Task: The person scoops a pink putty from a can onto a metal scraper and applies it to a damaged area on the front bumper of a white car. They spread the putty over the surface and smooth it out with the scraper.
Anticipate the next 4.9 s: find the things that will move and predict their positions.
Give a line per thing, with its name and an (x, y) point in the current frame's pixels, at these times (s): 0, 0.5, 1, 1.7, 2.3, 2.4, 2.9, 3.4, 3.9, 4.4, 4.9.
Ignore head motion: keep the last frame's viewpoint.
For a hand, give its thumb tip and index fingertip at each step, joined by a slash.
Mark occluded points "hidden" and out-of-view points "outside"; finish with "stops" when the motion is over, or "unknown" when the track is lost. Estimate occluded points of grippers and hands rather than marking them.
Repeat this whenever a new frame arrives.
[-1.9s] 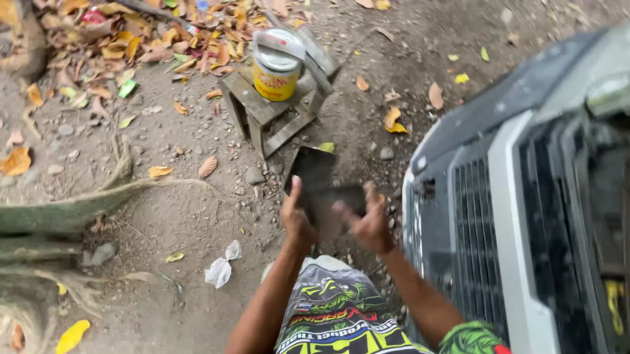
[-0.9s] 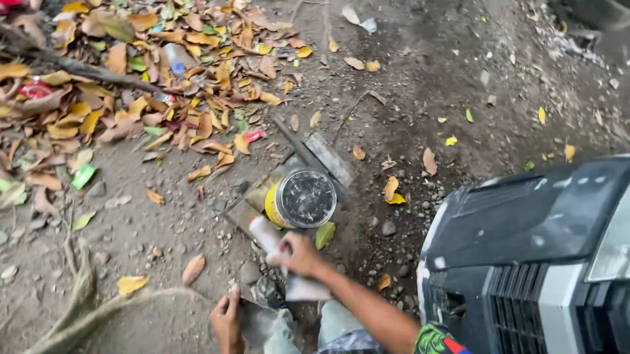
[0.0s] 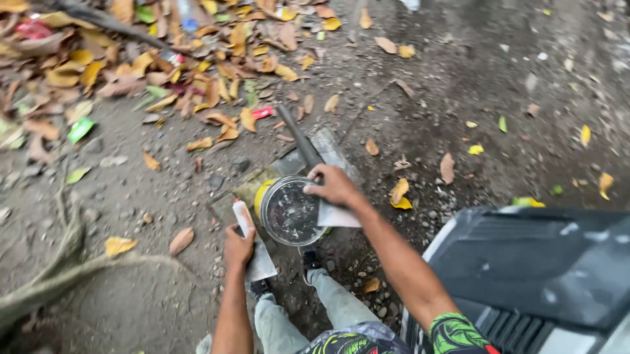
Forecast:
wide metal scraper with black grip: (261, 264) (255, 292) (236, 279) (245, 317) (206, 337) outside outside outside outside outside outside
putty-stained metal scraper with black grip: (339, 212) (389, 177) (371, 208) (348, 246) (280, 350) outside (263, 340) outside outside outside (214, 301)
white hardener tube with red cap: (243, 218) (245, 235) stops
round metal can lid: (293, 210) (342, 146) (324, 165) (328, 174) stops
left hand: (251, 228)/(233, 228) (236, 261)/(231, 279) (225, 288)/(216, 278) (255, 321)/(247, 326) outside/(205, 329) outside/(202, 344) outside outside outside/(169, 352) outside/(185, 332) outside
right hand: (306, 191)/(311, 179) (358, 139)/(362, 133) (322, 194)/(327, 191) (349, 256)/(344, 243) outside/(252, 350) outside (267, 346)/(241, 344) outside outside outside (204, 294)/(205, 279)

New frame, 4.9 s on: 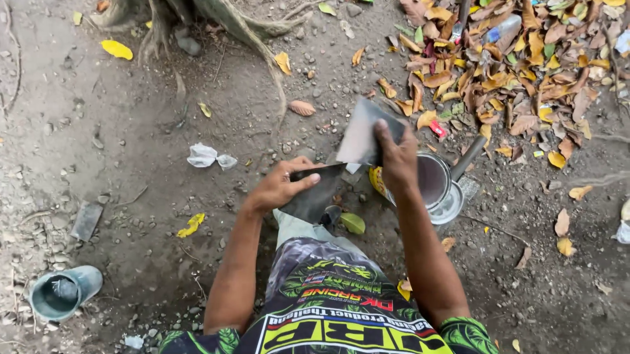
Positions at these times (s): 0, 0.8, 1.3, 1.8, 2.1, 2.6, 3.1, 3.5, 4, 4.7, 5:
wide metal scraper with black grip: (315, 193) (280, 232) (309, 180) (336, 160) (376, 156) (429, 156) (382, 137) (370, 146) (396, 150) (422, 150) (450, 149)
putty-stained metal scraper with black grip: (369, 134) (414, 219) (416, 171) (414, 173) (434, 185) (458, 195) (415, 177) (395, 177) (447, 190) (464, 186) (447, 181)
left hand: (318, 180)/(327, 169) (284, 233)/(294, 223) (305, 180)/(307, 171) (331, 161)/(333, 153) (379, 166)/(379, 156) (428, 159)/(431, 155) (378, 136)/(381, 131) (365, 156)/(364, 144) (396, 152)/(397, 151) (416, 151)/(421, 147) (447, 156)/(450, 141)
right hand: (382, 123)/(381, 121) (410, 230)/(406, 217) (415, 178)/(426, 168) (413, 182)/(417, 173) (437, 196)/(442, 182) (458, 207)/(453, 191) (417, 185)/(420, 172) (402, 184)/(400, 184) (446, 198)/(447, 186) (458, 205)/(450, 186) (439, 201)/(430, 179)

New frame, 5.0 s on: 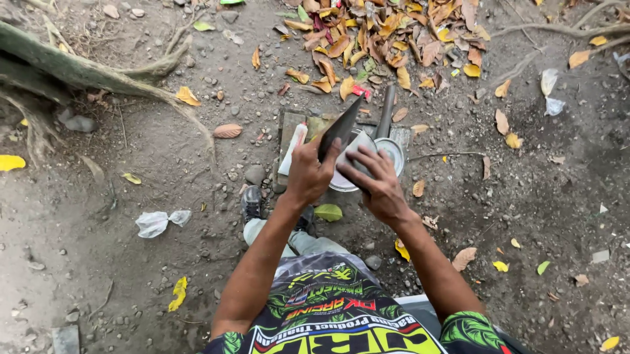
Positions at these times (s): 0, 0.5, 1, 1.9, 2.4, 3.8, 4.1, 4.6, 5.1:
wide metal scraper with black grip: (340, 129) (321, 138) (277, 152) (322, 138) (319, 145) (340, 138) (330, 145) (343, 133) (328, 145)
putty-stained metal scraper with black grip: (358, 155) (365, 157) (337, 154) (382, 157) (360, 154) (375, 156) (365, 156) (359, 160) (366, 164)
left hand: (339, 138)/(338, 121) (317, 141)/(317, 130) (264, 161)/(272, 149) (321, 139)/(321, 133) (312, 145)/(315, 137) (337, 139)/(341, 135) (325, 145)/(328, 136) (341, 141)/(339, 137) (326, 143)/(327, 134)
right hand: (362, 176)/(342, 162) (366, 175)/(358, 161) (345, 157)/(337, 147) (387, 164)/(384, 156) (371, 170)/(351, 156) (377, 171)/(367, 153) (376, 178)/(363, 160) (365, 179)/(345, 166) (367, 182)/(361, 165)

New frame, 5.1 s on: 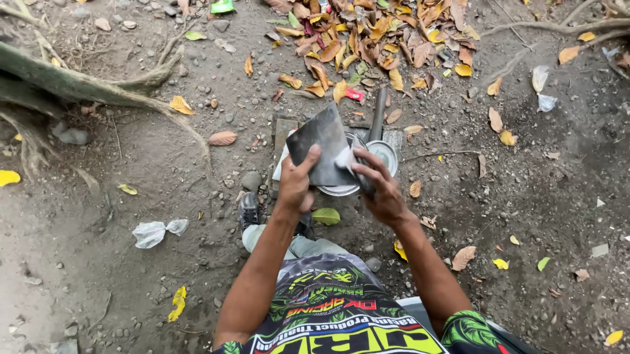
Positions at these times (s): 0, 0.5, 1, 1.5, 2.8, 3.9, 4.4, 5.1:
wide metal scraper with black grip: (321, 148) (276, 154) (281, 148) (328, 143) (327, 147) (325, 171) (283, 156) (303, 136)
putty-stained metal scraper with black grip: (359, 165) (328, 158) (348, 155) (357, 156) (370, 160) (364, 143) (362, 152) (361, 165)
left hand: (318, 146)/(319, 136) (270, 158)/(273, 149) (270, 150)/(276, 146) (327, 147)/(329, 137) (318, 148)/(322, 140) (319, 170)/(323, 162) (273, 155)/(276, 138) (299, 138)/(303, 134)
right hand: (362, 183)/(354, 166) (336, 160)/(326, 154) (354, 161)/(349, 148) (365, 171)/(353, 157) (375, 175)/(363, 163) (374, 165)/(380, 151) (332, 157)/(331, 160) (357, 176)/(368, 165)

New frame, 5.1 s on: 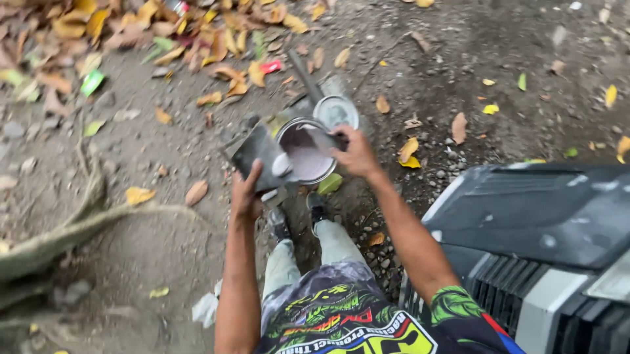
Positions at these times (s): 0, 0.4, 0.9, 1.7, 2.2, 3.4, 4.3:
wide metal scraper with black grip: (260, 158) (289, 142) (296, 146) (273, 173) (222, 203) (161, 254) (166, 258)
putty-stained metal scraper with black grip: (326, 141) (350, 148) (341, 144) (285, 137) (229, 163) (158, 211) (119, 224)
white hardener tube with red cap: (256, 172) (256, 172) (256, 172) (256, 172) (256, 172) (260, 184) (235, 157)
round metal can lid: (337, 117) (337, 117) (337, 117) (336, 117) (330, 135) (310, 151) (310, 151)
left hand: (258, 164)/(258, 156) (287, 143)/(288, 141) (288, 148)/(289, 142) (267, 176)/(264, 168) (214, 209)/(213, 197) (154, 262)/(153, 248) (164, 264)/(173, 252)
right hand: (331, 152)/(332, 136) (348, 153)/(343, 140) (362, 154)/(341, 143) (353, 134)/(360, 132) (328, 173)/(323, 165) (244, 174)/(246, 159) (199, 196)/(206, 198)

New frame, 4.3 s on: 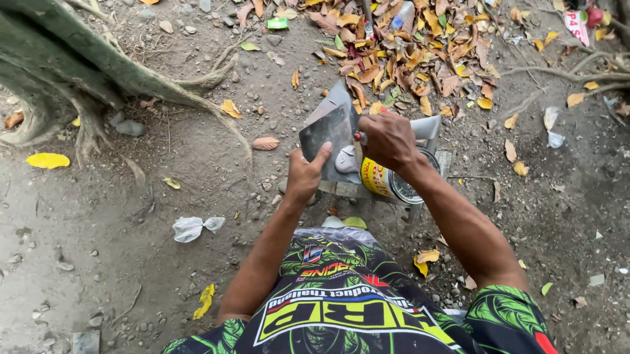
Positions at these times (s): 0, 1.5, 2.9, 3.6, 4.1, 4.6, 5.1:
wide metal scraper with black grip: (330, 144) (341, 161) outside outside outside outside outside
putty-stained metal scraper with black grip: (337, 100) (362, 120) outside outside outside outside outside
white hardener tube with red cap: (406, 131) (406, 152) hidden hidden hidden hidden hidden
left hand: (328, 145)/(334, 144) (337, 162)/(340, 158) outside outside outside outside outside
right hand: (366, 131)/(370, 136) (401, 153)/(413, 144) outside outside outside outside outside

